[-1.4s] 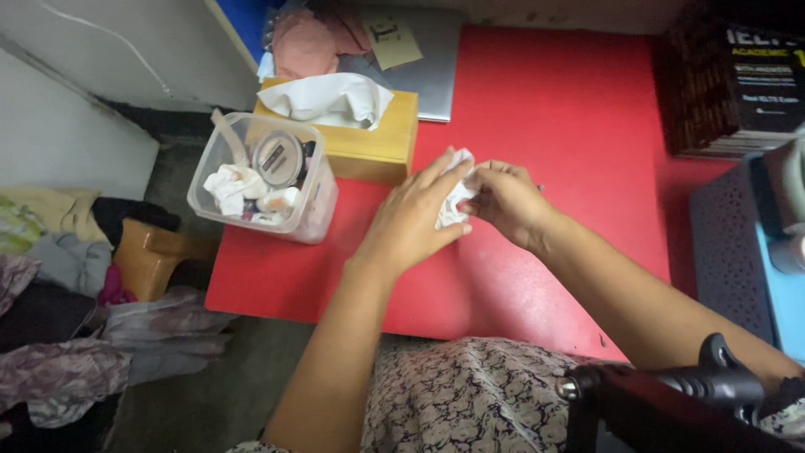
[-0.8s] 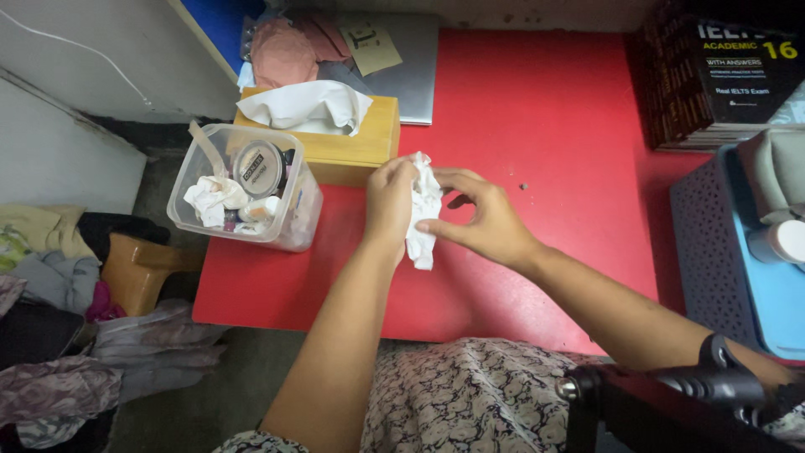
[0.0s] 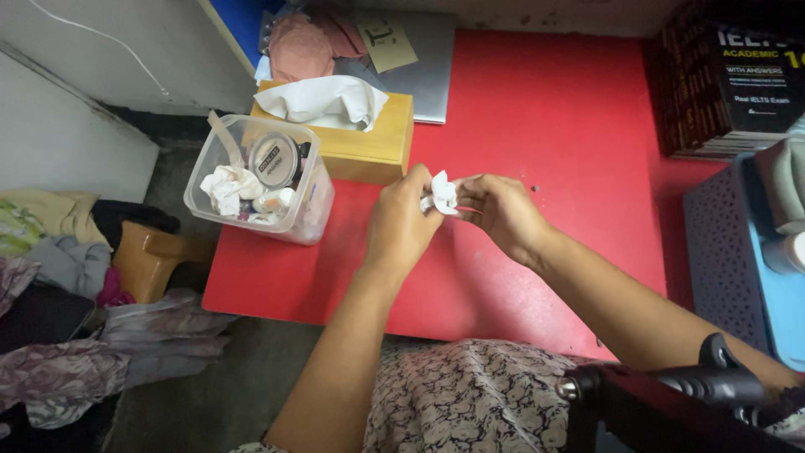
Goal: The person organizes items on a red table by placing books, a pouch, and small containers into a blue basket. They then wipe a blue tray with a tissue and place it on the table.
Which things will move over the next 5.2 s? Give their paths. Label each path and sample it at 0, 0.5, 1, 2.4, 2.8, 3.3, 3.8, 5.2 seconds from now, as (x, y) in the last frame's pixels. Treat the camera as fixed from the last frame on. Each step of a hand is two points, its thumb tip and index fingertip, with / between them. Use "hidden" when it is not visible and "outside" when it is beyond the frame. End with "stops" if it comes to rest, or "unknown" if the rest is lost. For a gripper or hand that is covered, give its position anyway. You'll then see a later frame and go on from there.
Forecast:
crumpled white tissue: (441, 194) (258, 155) (247, 179) (215, 199) stops
left hand: (446, 202)/(429, 188) (263, 172)/(246, 158) (246, 195)/(252, 186) (532, 195)/(531, 185) (531, 196)/(532, 192) (527, 214)/(523, 210) (506, 209)/(501, 207) (286, 136)/(272, 144)
right hand: (476, 181)/(458, 186) (448, 194)/(438, 198) (436, 198)/(428, 204) (601, 220)/(590, 223) (593, 242)/(590, 242) (592, 337)/(595, 322) (567, 307)/(571, 302) (458, 263)/(456, 257)

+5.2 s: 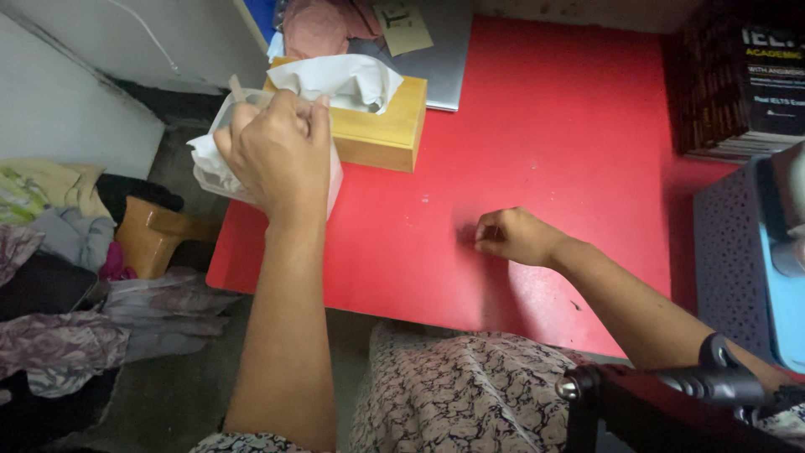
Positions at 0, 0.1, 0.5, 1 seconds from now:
left hand: (319, 105)/(304, 113) (322, 102)/(302, 97) (397, 108)/(385, 103) (545, 151)/(541, 147)
right hand: (484, 247)/(481, 241) (485, 242)/(485, 237) (501, 231)/(502, 228) (543, 217)/(542, 212)

